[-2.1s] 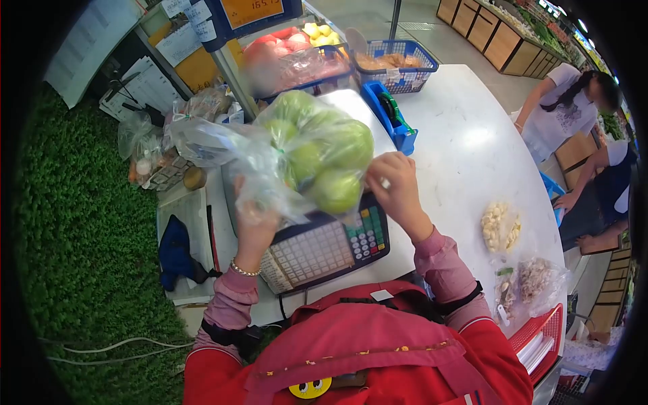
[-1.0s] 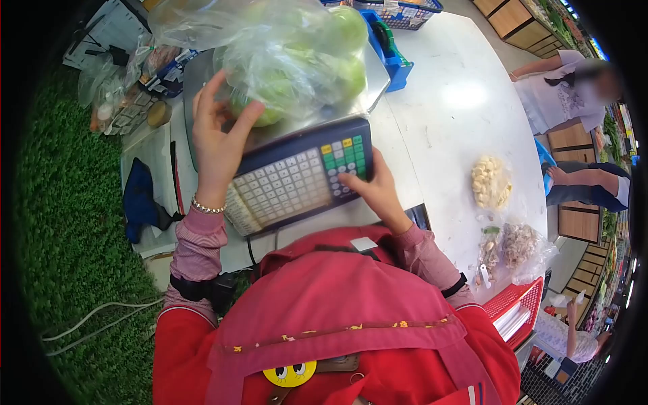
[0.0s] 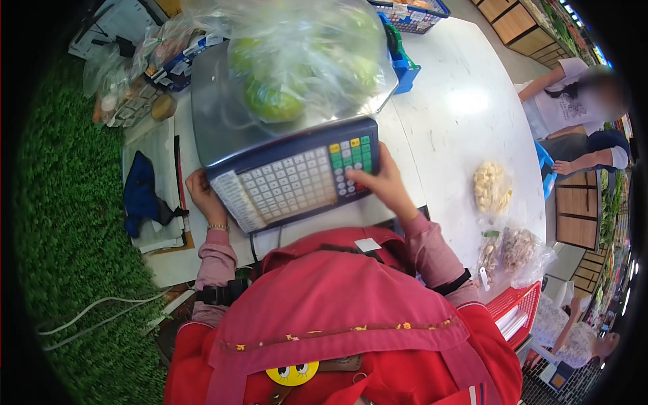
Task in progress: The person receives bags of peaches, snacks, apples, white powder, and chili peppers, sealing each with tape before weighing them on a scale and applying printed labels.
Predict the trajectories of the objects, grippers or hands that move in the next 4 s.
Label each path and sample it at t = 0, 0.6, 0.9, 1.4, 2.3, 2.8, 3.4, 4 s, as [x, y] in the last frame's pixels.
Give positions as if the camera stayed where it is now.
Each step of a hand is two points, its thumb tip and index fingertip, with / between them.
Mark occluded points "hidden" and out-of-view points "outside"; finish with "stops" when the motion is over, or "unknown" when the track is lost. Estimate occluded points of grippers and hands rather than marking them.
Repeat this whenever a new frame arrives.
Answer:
clear bag of green apples: [304, 66] [304, 66] [300, 60] [301, 63] [306, 63] [324, 68] [518, 141] [513, 109]
white printed price label: hidden hidden hidden [402, 110] [317, 77] hidden hidden hidden
left hand: [210, 181]/[205, 170] [172, 138]/[171, 133] [261, 86]/[241, 46] outside [239, 1]/[253, 7] [262, 51]/[252, 29] [290, 114]/[287, 111] [296, 108]/[292, 107]
right hand: [351, 170]/[371, 142] [378, 168]/[368, 147] [390, 130]/[394, 112] [406, 117]/[411, 121] [389, 76]/[398, 90] [281, 61]/[291, 33] [545, 93]/[528, 98] [538, 97]/[528, 99]

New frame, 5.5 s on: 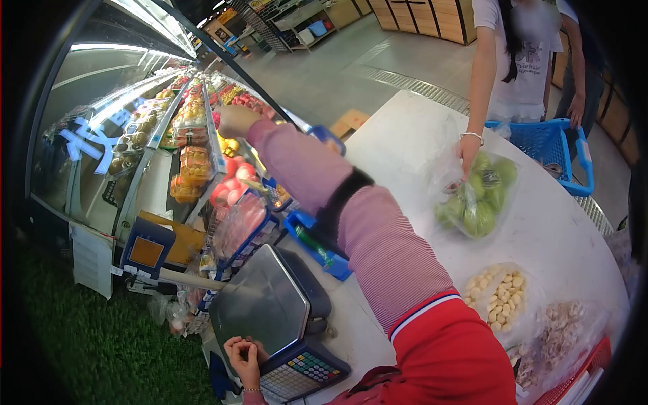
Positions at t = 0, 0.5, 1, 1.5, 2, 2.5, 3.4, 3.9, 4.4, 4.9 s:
clear bag of white powder: hidden hidden hidden hidden [616, 298] [616, 298] [616, 298] [614, 270] [564, 196] [291, 392]
left hand: [252, 346]/[250, 347] [270, 402]/[277, 394] unknown
right hand: [227, 129]/[218, 110] [285, 274]/[281, 271] unknown

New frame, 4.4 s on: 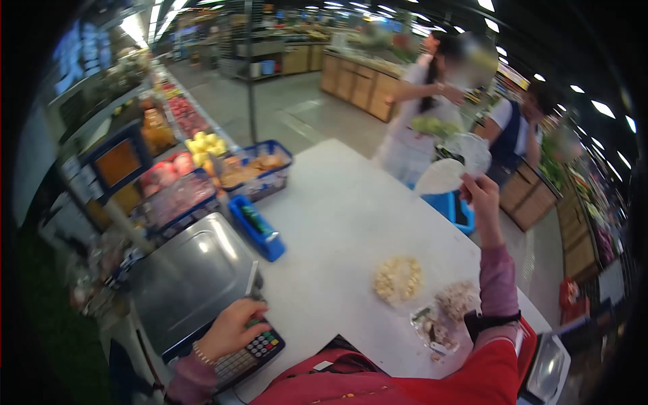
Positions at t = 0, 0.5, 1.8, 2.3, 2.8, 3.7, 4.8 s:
clear bag of green apples: [433, 128] [433, 128] [433, 128] [411, 136] [362, 165] [170, 268] [177, 282]
clear bag of white powder: [443, 176] [270, 326] [334, 267] [341, 264] stops
left hand: [269, 333]/[265, 314] [267, 324]/[268, 304] [350, 235]/[354, 239] [308, 272]/[309, 252] [289, 287]/[292, 276] [183, 297]/[155, 275] [155, 344]/[138, 332]
right hand: [466, 178]/[464, 185] [245, 270]/[247, 272] [442, 138]/[449, 134] [424, 131]/[435, 123] [365, 139]/[368, 142] [144, 240]/[141, 247] [248, 348]/[255, 313]

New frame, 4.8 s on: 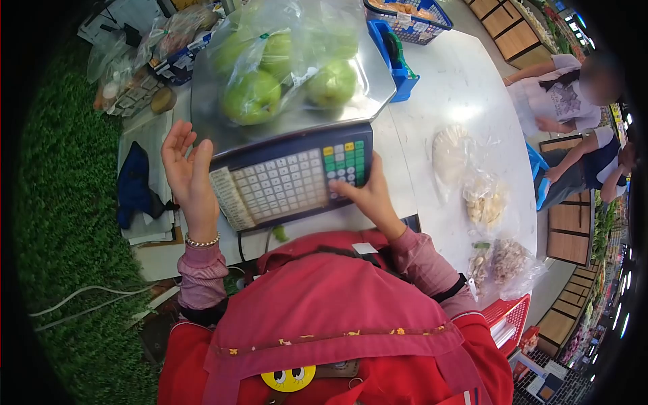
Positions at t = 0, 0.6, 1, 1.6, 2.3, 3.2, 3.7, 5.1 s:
clear bag of green apples: [283, 66] [283, 66] [283, 66] [300, 62] [285, 57] [254, 50] [254, 42] [557, 67]
white printed price label: [245, 64] [245, 64] [267, 68] [297, 75] [286, 74] [225, 43] [226, 43] hidden
white printed price label: hidden hidden hidden hidden [364, 79] [281, 72] [277, 71] [515, 57]
left hand: [206, 142]/[183, 122] [195, 144]/[178, 128] [211, 123]/[199, 109] [265, 48]/[255, 33] [258, 32]/[236, 36] [251, 31]/[230, 34] [252, 31]/[229, 34] [405, 53]/[409, 34]
right hand: [333, 185]/[361, 147] [343, 188]/[366, 148] [368, 179]/[369, 146] [379, 129]/[388, 117] [378, 71]/[375, 73] [286, 65]/[288, 63] [279, 69]/[285, 63] [542, 47]/[539, 41]

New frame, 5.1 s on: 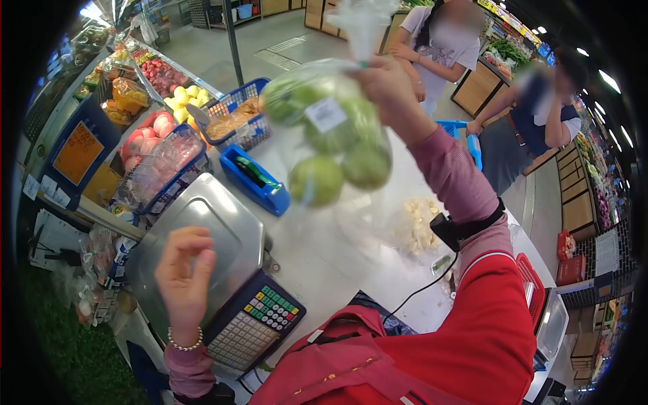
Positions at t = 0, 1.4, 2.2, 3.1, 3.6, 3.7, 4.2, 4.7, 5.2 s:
clear bag of green apples: [329, 132] [464, 56] stops
clear bag of white powder: hidden [247, 249] [191, 263] [185, 294] [187, 291] [182, 294] [194, 285] [180, 266] [183, 264]
white printed price label: [325, 114] hidden [433, 90] hidden hidden hidden hidden hidden hidden
strip of green tape: hidden hidden [283, 216] [171, 268] [162, 278] [160, 275] [150, 266] [142, 256] [144, 256]
left hand: [212, 258]/[203, 242] [205, 205]/[213, 228] [153, 247]/[152, 243] [162, 295]/[154, 289] [148, 268]/[155, 278] [144, 268]/[152, 274] [139, 281]/[144, 267] [133, 288]/[130, 277] [191, 356]/[189, 355]
right hand: [342, 74]/[336, 68] [270, 180]/[271, 181] [284, 209]/[284, 212] [156, 264]/[131, 262] [157, 285]/[151, 273] [153, 292]/[148, 281] [174, 267]/[173, 263] [275, 328]/[274, 286] [269, 321]/[276, 288]

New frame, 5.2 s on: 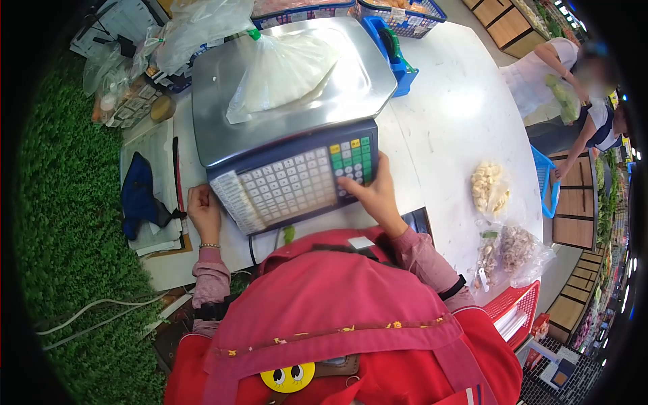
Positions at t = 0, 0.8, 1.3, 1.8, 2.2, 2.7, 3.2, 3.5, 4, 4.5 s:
clear bag of white powder: [281, 73] [281, 73] [292, 70] [317, 94] [327, 96] [434, 142] [474, 96] [493, 96] stops
white printed price label: hidden hidden hidden [382, 108] [344, 104] [455, 163] hidden hidden hidden hidden
strip of green tape: [253, 33] [253, 33] [252, 44] [268, 57] [275, 66] hidden hidden hidden [510, 94] [510, 94]
left hand: [207, 189]/[205, 187] [186, 174]/[187, 172] [280, 62]/[265, 49] [296, 57]/[311, 76] [307, 69]/[321, 85] [362, 115]/[370, 96] [327, 116]/[332, 105] [323, 114]/[326, 104] [318, 116]/[319, 109] [312, 143]/[314, 136]
right hand: [343, 179]/[368, 150] [371, 187]/[368, 162] [384, 128]/[389, 108] [399, 111]/[399, 110] [383, 89]/[397, 92] [470, 97]/[469, 85] [513, 80]/[515, 82] [513, 85]/[514, 87] [447, 116]/[443, 114] [400, 177]/[400, 167]

